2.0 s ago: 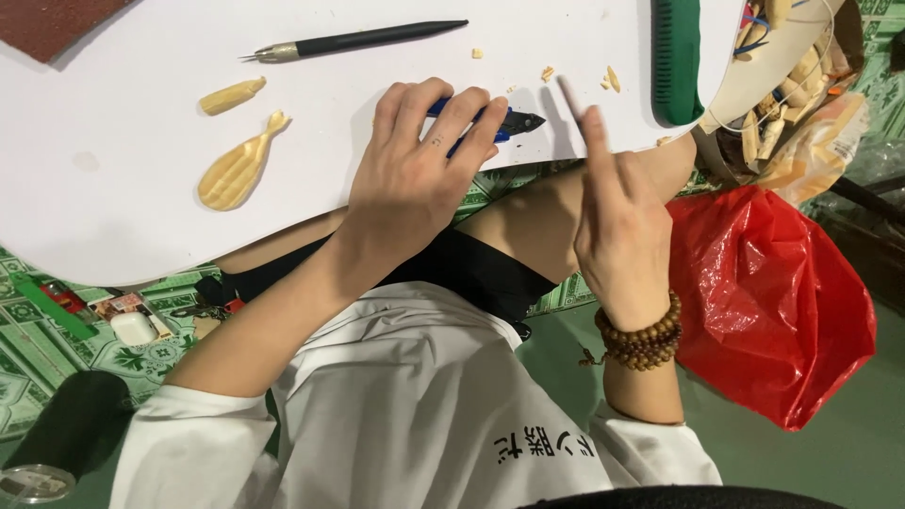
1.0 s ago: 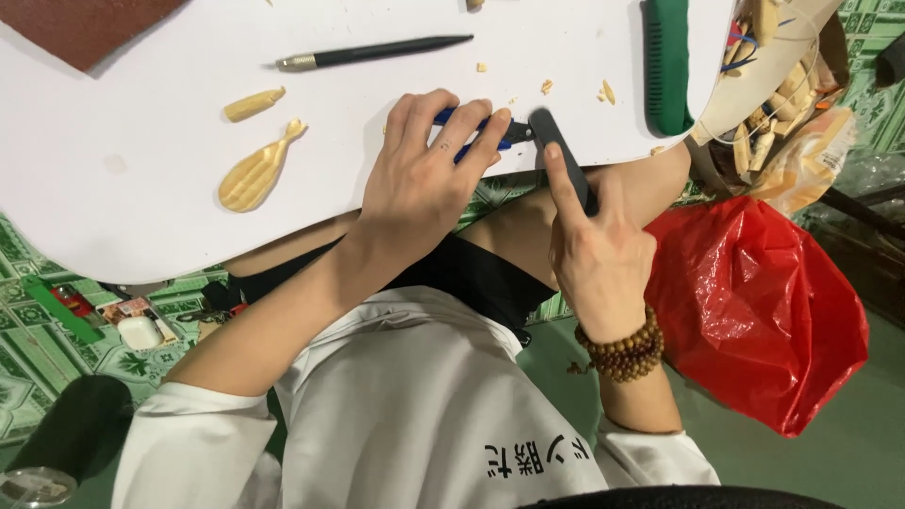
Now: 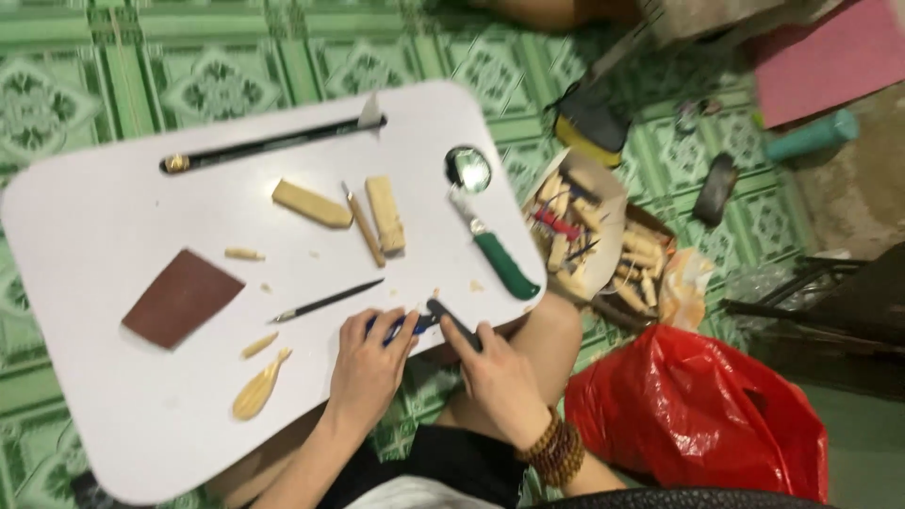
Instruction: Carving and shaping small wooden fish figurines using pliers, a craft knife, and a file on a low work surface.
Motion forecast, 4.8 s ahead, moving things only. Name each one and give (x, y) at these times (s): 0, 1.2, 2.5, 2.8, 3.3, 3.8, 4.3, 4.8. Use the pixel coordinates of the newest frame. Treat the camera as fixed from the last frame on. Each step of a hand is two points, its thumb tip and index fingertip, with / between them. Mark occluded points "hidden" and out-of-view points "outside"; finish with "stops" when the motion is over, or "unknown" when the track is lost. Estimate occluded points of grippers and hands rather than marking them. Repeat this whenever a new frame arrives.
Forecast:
left hand: (415, 340)/(416, 313) (415, 339)/(419, 313) (415, 337)/(415, 317) (413, 334)/(414, 315) (413, 329)/(412, 312) (412, 328)/(414, 311) (401, 320)/(403, 304) (399, 319)/(402, 306)
right hand: (470, 360)/(445, 317) (472, 365)/(453, 320) (459, 362)/(440, 324) (458, 350)/(437, 319) (481, 356)/(454, 326) (470, 339)/(442, 315) (463, 342)/(443, 314) (454, 338)/(434, 307)

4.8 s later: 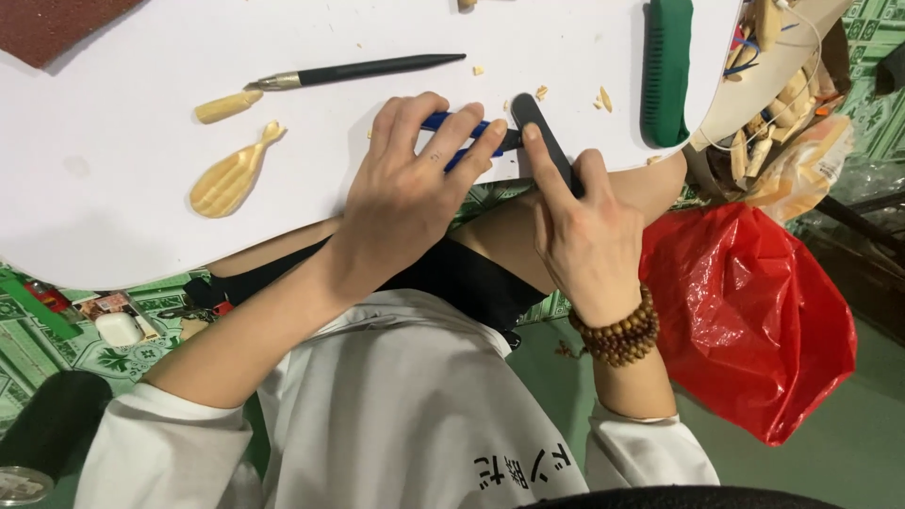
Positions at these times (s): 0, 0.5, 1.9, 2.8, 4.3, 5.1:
blue-handled cutting pliers: (478, 139) (483, 144) (535, 286) (540, 311) (522, 279) (535, 305)
flat black file: (546, 144) (598, 189) (558, 281) (599, 296) (663, 300) (628, 312)
left hand: (479, 140)/(496, 124) (487, 157)/(503, 132) (547, 301)/(529, 290) (541, 328)/(527, 324) (513, 287)/(534, 258) (493, 306)/(530, 299)
right hand: (540, 185)/(533, 130) (568, 197)/(604, 149) (511, 284)/(507, 257) (536, 295)/(529, 267) (590, 268)/(591, 233) (622, 307)/(601, 257)

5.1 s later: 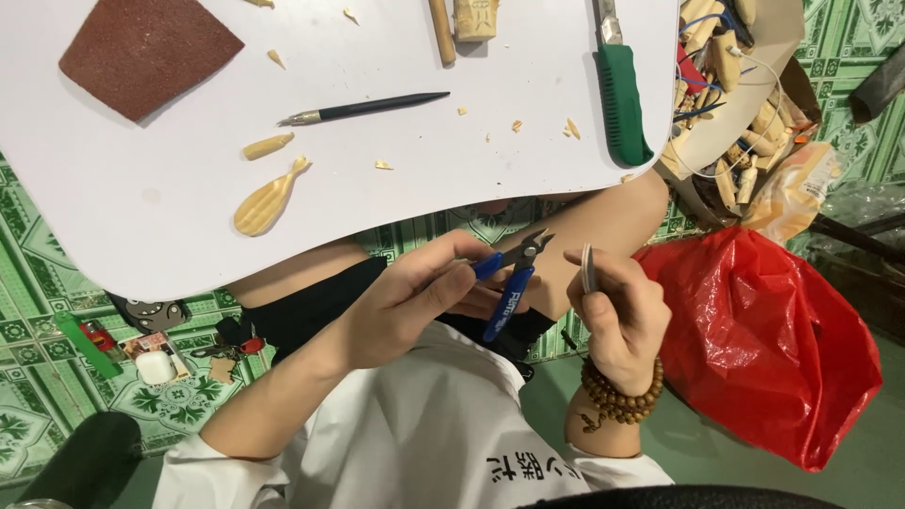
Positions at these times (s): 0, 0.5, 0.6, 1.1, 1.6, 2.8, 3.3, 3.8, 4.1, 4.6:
blue-handled cutting pliers: (506, 274) (489, 305) (485, 304) (422, 283) (401, 241) (462, 279) (449, 312) (466, 310) (459, 213) (452, 169)
flat black file: (588, 280) (578, 184) (566, 132) (555, 138) stops
green utility knife: (617, 71) (617, 71) (617, 71) (618, 63) (653, 270) (577, 355) (597, 364) (637, 364) (595, 330) (599, 299)
left hand: (468, 271)/(505, 275) (486, 321)/(499, 309) (486, 328)/(497, 303) (441, 300)/(478, 248) (433, 263)/(462, 197) (483, 317)/(488, 215) (476, 370)/(491, 252) (509, 353)/(487, 244) (506, 218)/(478, 161) (481, 196)/(444, 135)
right hand: (592, 287)/(572, 248) (567, 195)/(587, 154) (562, 157)/(584, 115) (617, 85)/(648, 58) (634, 282)/(632, 215) (611, 357)/(599, 317) (622, 362)/(617, 323) (641, 370)/(636, 311) (609, 347)/(610, 288) (571, 308)/(583, 229)

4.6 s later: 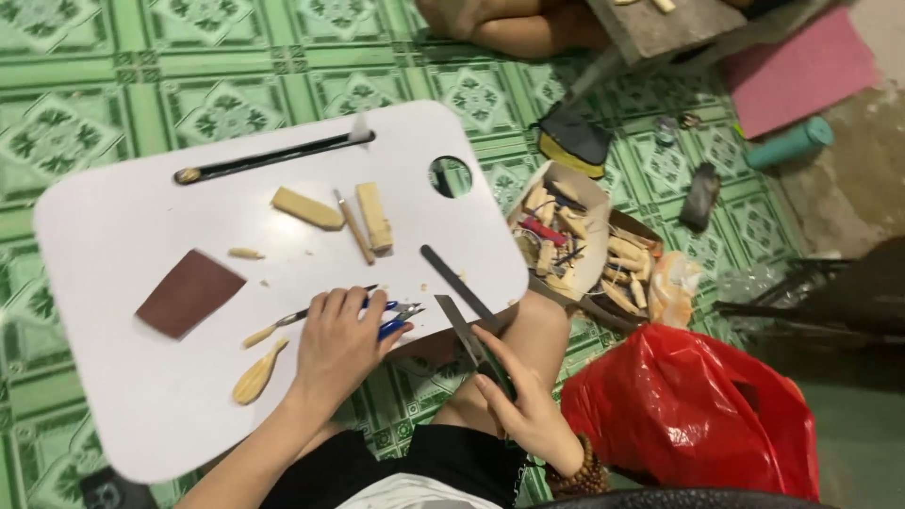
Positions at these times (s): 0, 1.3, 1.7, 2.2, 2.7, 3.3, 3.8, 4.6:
blue-handled cutting pliers: (389, 315) (382, 331) (381, 328) (378, 330) (376, 330) (376, 341) (374, 352) (367, 344)
green utility knife: (478, 353) (469, 342) (480, 353) (502, 359) (465, 354) (469, 354) (472, 351) (464, 352)
left hand: (412, 328)/(379, 296) (398, 344)/(371, 318) (389, 338)/(369, 318) (386, 335)/(368, 315) (392, 340)/(368, 313) (358, 329)/(368, 326) (370, 345)/(360, 346) (387, 357)/(356, 337)
right hand: (478, 376)/(473, 326) (473, 353)/(464, 327) (490, 358)/(482, 323) (504, 377)/(495, 357) (468, 360)/(455, 370) (472, 360)/(459, 366) (474, 358)/(461, 360) (471, 363)/(471, 321)

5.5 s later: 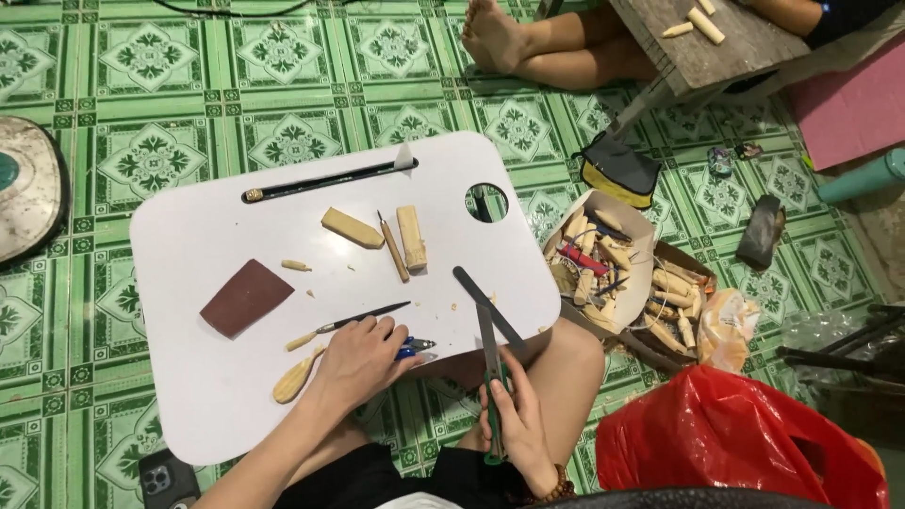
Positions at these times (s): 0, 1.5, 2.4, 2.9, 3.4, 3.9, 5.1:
blue-handled cutting pliers: (406, 346) (425, 328) (425, 323) (435, 326) stops
green utility knife: (493, 376) (494, 366) (467, 353) (479, 359) (476, 355) (486, 363) (487, 359)
left hand: (421, 358)/(396, 336) (434, 337)/(435, 311) (440, 326)/(437, 312) (454, 333)/(442, 308) (454, 334)/(443, 311) (451, 328)/(444, 313) (448, 326)/(441, 320)
right hand: (495, 381)/(498, 344) (497, 372)/(498, 323) (470, 367)/(461, 326) (482, 365)/(479, 333) (478, 359)/(474, 327) (489, 370)/(477, 335) (495, 357)/(477, 329)

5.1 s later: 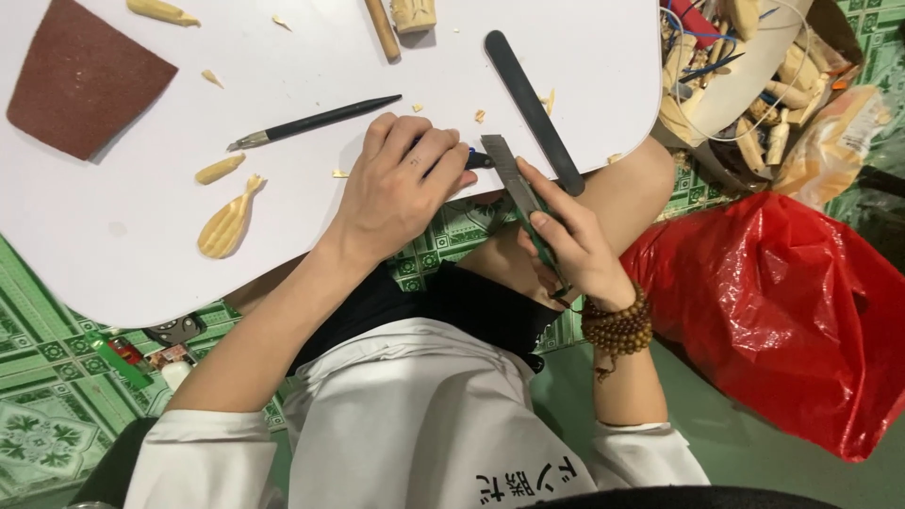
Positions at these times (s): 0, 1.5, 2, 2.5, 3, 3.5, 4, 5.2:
green utility knife: (527, 212) (519, 210) (513, 203) (516, 200) (526, 205) (518, 208) (509, 201) (525, 207)
left hand: (475, 170)/(463, 150) (478, 157)/(466, 165) (482, 163)/(458, 155) (479, 157)/(458, 159) (478, 162)/(459, 159) (477, 155)/(460, 165) (475, 171)/(462, 150) (467, 157)/(458, 170)
right hand: (541, 212)/(518, 161) (523, 227)/(519, 171) (521, 222)/(521, 178) (523, 204)/(512, 153) (533, 204)/(521, 149) (525, 221)/(516, 166) (514, 223)/(507, 170) (534, 204)/(509, 152)

